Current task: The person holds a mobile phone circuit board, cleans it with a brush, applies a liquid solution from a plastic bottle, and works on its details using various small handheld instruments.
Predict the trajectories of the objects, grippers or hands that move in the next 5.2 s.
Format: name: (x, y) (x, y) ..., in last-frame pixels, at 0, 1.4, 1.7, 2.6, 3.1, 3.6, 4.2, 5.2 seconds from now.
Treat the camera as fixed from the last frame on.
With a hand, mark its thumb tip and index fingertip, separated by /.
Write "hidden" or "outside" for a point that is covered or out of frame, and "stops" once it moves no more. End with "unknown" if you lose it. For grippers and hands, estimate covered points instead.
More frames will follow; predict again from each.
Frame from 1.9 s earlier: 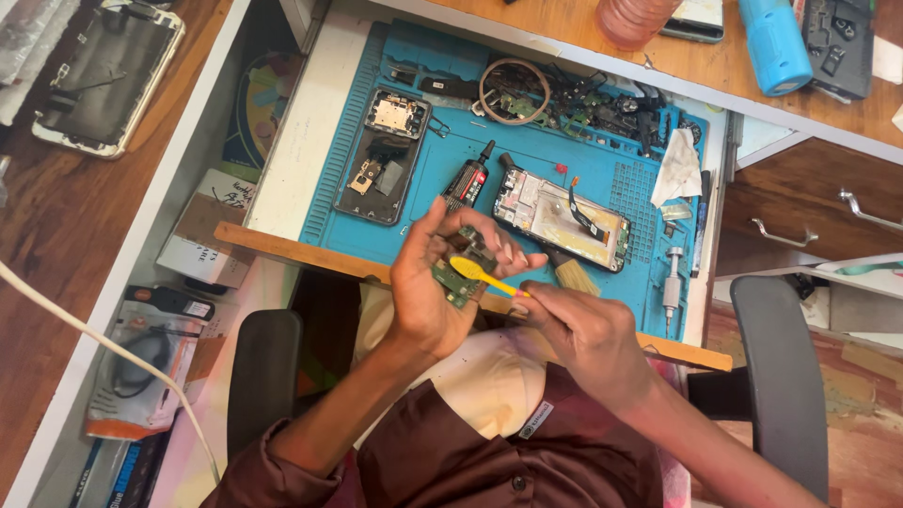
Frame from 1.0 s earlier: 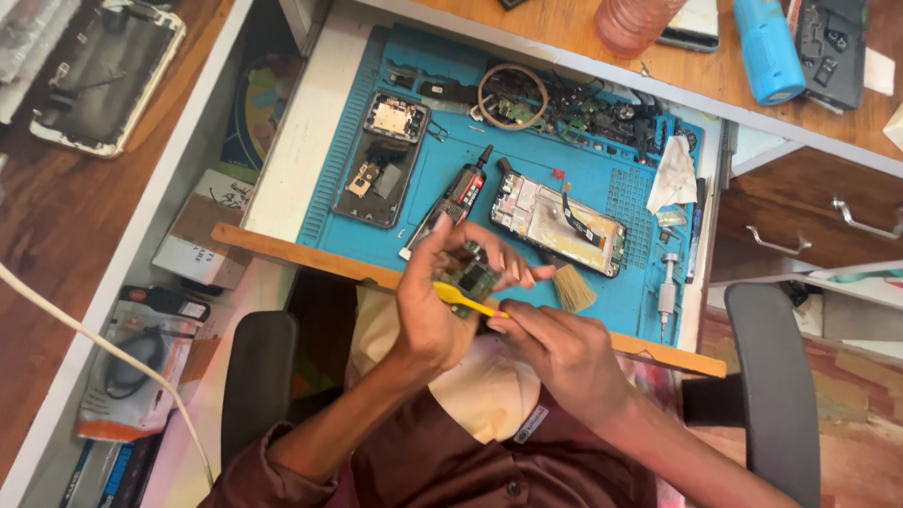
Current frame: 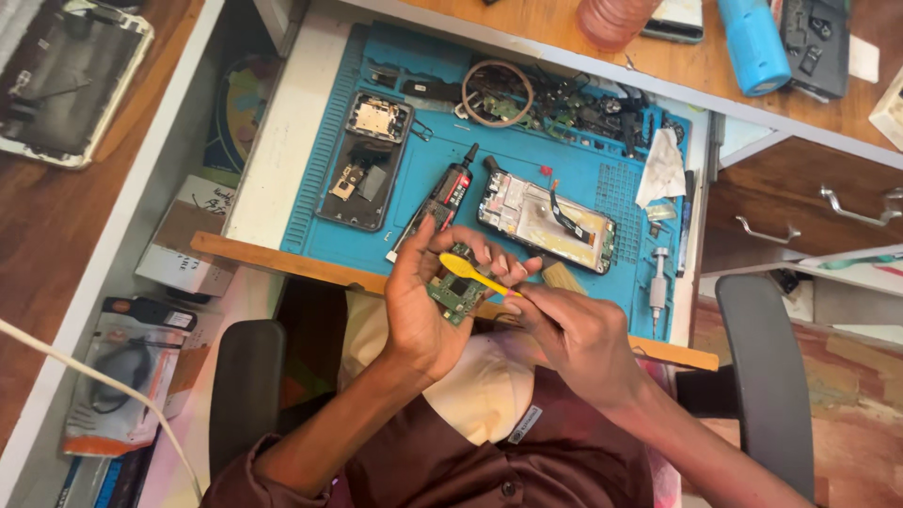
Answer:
green phone circuit board: (459, 286) (424, 271) (437, 265) (441, 270) (450, 267) (454, 264) (451, 268) (453, 275)
yellow and pink toothbrush: (505, 291) (516, 290) (531, 272) (525, 281) (518, 306) (550, 278) (528, 299) (512, 294)
left hand: (421, 217)/(473, 263) (383, 209)/(440, 252) (398, 206)/(451, 232) (415, 204)/(475, 230) (417, 203)/(477, 220) (421, 202)/(487, 207) (420, 202)/(475, 229) (430, 209)/(490, 256)
right hand: (512, 306)/(520, 293) (518, 304)/(531, 282) (533, 290)/(542, 273) (527, 293)/(535, 283) (519, 312)/(528, 300) (547, 288)/(560, 273) (530, 308)/(544, 292) (514, 308)/(529, 287)

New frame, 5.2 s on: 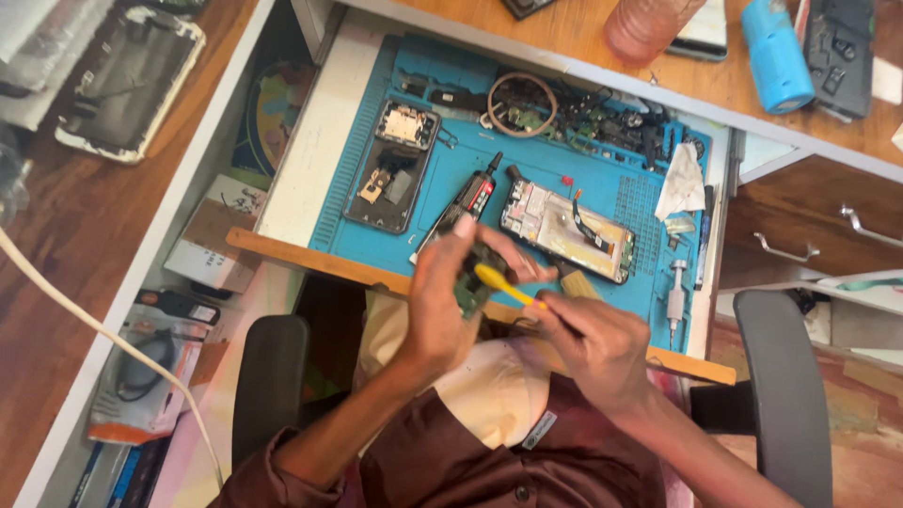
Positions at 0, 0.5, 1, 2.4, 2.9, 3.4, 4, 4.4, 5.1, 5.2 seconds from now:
green phone circuit board: (474, 279) (479, 287) (455, 279) (472, 304) (469, 298) (470, 300) (458, 290) (452, 282) (475, 263) (475, 264)
yellow and pink toothbrush: (529, 301) (527, 302) (529, 301) (504, 317) (528, 302) (511, 315) (506, 314) (516, 313) (565, 276) (572, 277)
left hand: (454, 216)/(509, 262) (470, 224)/(515, 272) (430, 221)/(477, 263) (450, 233)/(482, 290) (444, 231)/(484, 283) (458, 224)/(491, 279) (433, 221)/(490, 242) (434, 217)/(479, 254) (434, 203)/(504, 193) (436, 203)/(510, 192)
right hand: (531, 314)/(545, 295) (530, 314)/(538, 299) (534, 316)/(543, 301) (517, 333)/(517, 318) (532, 329)/(536, 308) (518, 336)/(523, 320) (516, 339)/(525, 319) (523, 343)/(529, 321) (569, 287)/(565, 279) (573, 285)/(569, 277)

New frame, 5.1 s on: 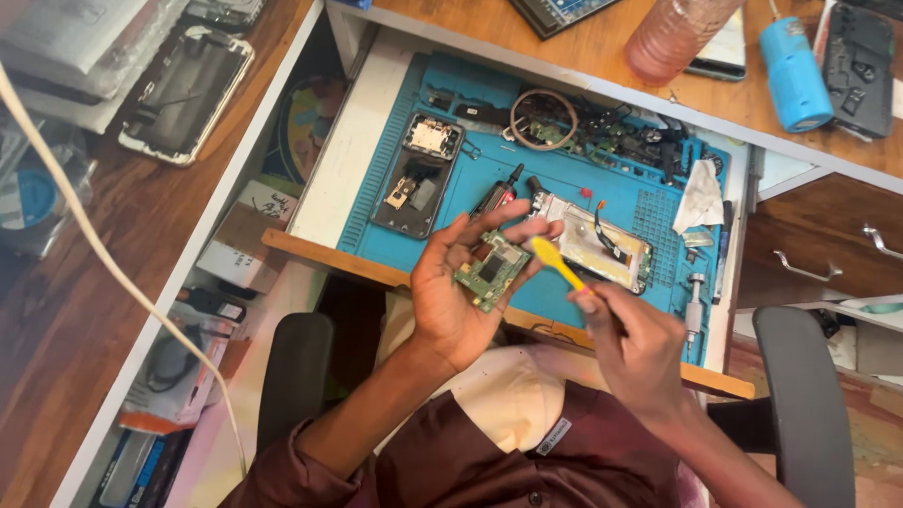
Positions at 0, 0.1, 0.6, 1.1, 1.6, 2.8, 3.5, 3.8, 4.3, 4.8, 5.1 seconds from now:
green phone circuit board: (492, 270) (492, 271) (494, 273) (490, 275) (489, 277) (452, 283) (438, 280) (435, 281) (434, 278) (439, 273) (467, 284)
yellow and pink toothbrush: (578, 285) (585, 286) (581, 287) (580, 294) (578, 302) (505, 299) (494, 298) (493, 300) (492, 296) (500, 306) (520, 305)
left hand: (455, 213)/(522, 204) (458, 213)/(527, 204) (460, 210)/(533, 201) (449, 212)/(515, 219) (450, 210)/(505, 230) (425, 217)/(453, 251) (410, 209)/(440, 248) (411, 212)/(437, 251) (409, 209)/(434, 250) (414, 213)/(439, 258) (436, 213)/(461, 260)
right hand: (583, 296)/(579, 288) (587, 293)/(583, 286) (583, 296)/(586, 281) (581, 301)/(591, 289) (578, 306)/(584, 292) (563, 390)/(558, 329) (495, 398)/(496, 365) (485, 379)/(488, 338) (493, 358)/(481, 340) (493, 349)/(493, 256) (535, 328)/(534, 307)

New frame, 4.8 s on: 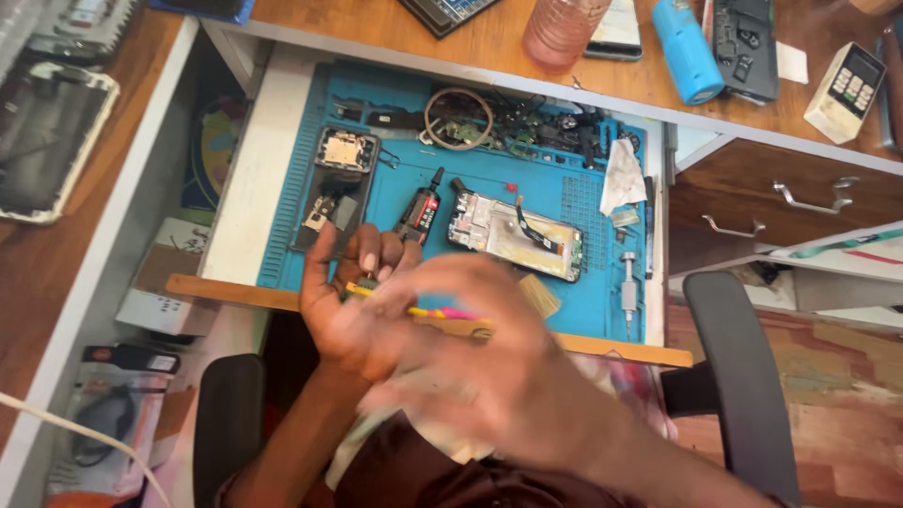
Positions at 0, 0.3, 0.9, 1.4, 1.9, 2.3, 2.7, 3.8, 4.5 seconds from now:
green phone circuit board: (361, 288) (390, 296) (432, 270) (422, 289) (423, 291) (425, 295) (427, 296) (415, 274) (418, 279)
yellow and pink toothbrush: (430, 313) (451, 309) (461, 278) (458, 289) (453, 294) (456, 297) (468, 306) (496, 270) (469, 284)
left hand: (324, 228)/(358, 272) (345, 225)/(381, 271) (384, 211)/(420, 246) (387, 220)/(428, 271) (392, 217)/(423, 264) (389, 217)/(425, 261) (389, 217)/(436, 267) (338, 205)/(432, 223) (339, 206)/(449, 211)
right hand: (405, 371)/(396, 270) (471, 329)/(469, 308) (478, 301)/(476, 290) (475, 302)/(472, 293) (476, 310)/(475, 304) (480, 313)/(476, 308) (489, 316)/(483, 316) (521, 294)/(509, 287) (489, 307)/(486, 304)

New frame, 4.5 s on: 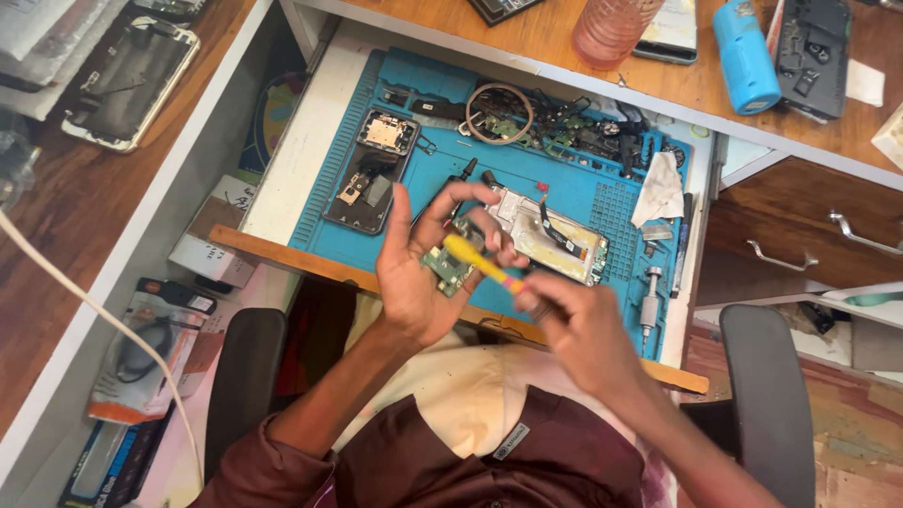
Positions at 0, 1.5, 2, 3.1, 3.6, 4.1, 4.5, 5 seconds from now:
green phone circuit board: (453, 260) (456, 260) (456, 260) (439, 256) (443, 259) (445, 269) (452, 281) (447, 278)
yellow and pink toothbrush: (501, 277) (492, 295) (512, 278) (503, 291) (501, 293) (505, 286) stops
left hand: (389, 184)/(489, 199) (398, 184)/(489, 189) (396, 188)/(483, 186) (366, 183)/(472, 190) (374, 186)/(473, 192) (381, 194)/(479, 198) (396, 213)/(497, 220) (411, 218)/(494, 218)
right hand: (517, 300)/(515, 298) (514, 308)/(510, 302) (527, 294)/(530, 304) (513, 303)/(513, 318) (517, 307)/(518, 316) (520, 302)/(519, 303) (521, 296)/(520, 300) (521, 301)/(522, 316)

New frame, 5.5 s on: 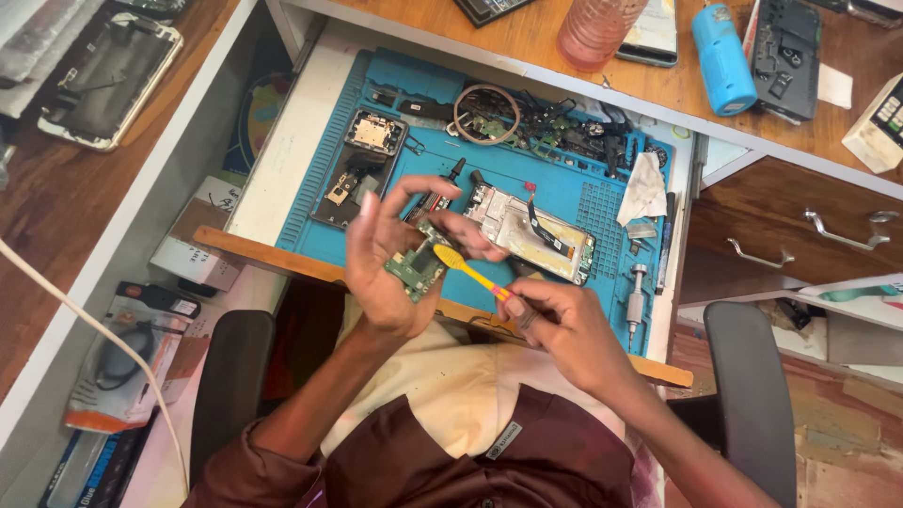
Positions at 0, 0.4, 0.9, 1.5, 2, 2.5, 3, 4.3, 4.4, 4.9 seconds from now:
green phone circuit board: (422, 261) (433, 276) (433, 281) (437, 282) (428, 270) (436, 277) (423, 274) (433, 273) (436, 272) (448, 290)
yellow and pink toothbrush: (494, 288) (493, 289) (493, 289) (480, 291) (498, 282) (460, 320) (492, 294) (497, 292) (507, 287) (460, 323)
left hand: (365, 195)/(451, 195) (385, 210)/(474, 210) (398, 208)/(480, 225) (389, 201)/(472, 211) (372, 196)/(457, 207) (386, 208)/(464, 221) (374, 203)/(452, 222) (384, 200)/(453, 211) (389, 202)/(461, 214) (407, 217)/(473, 244)
right hand: (505, 305)/(507, 320) (507, 301)/(509, 318) (508, 306)/(512, 318) (498, 308)/(494, 323) (509, 306)/(503, 307) (488, 324)/(479, 321) (504, 309)/(499, 311) (515, 307)/(511, 309) (517, 306)/(511, 302) (483, 333)/(479, 326)

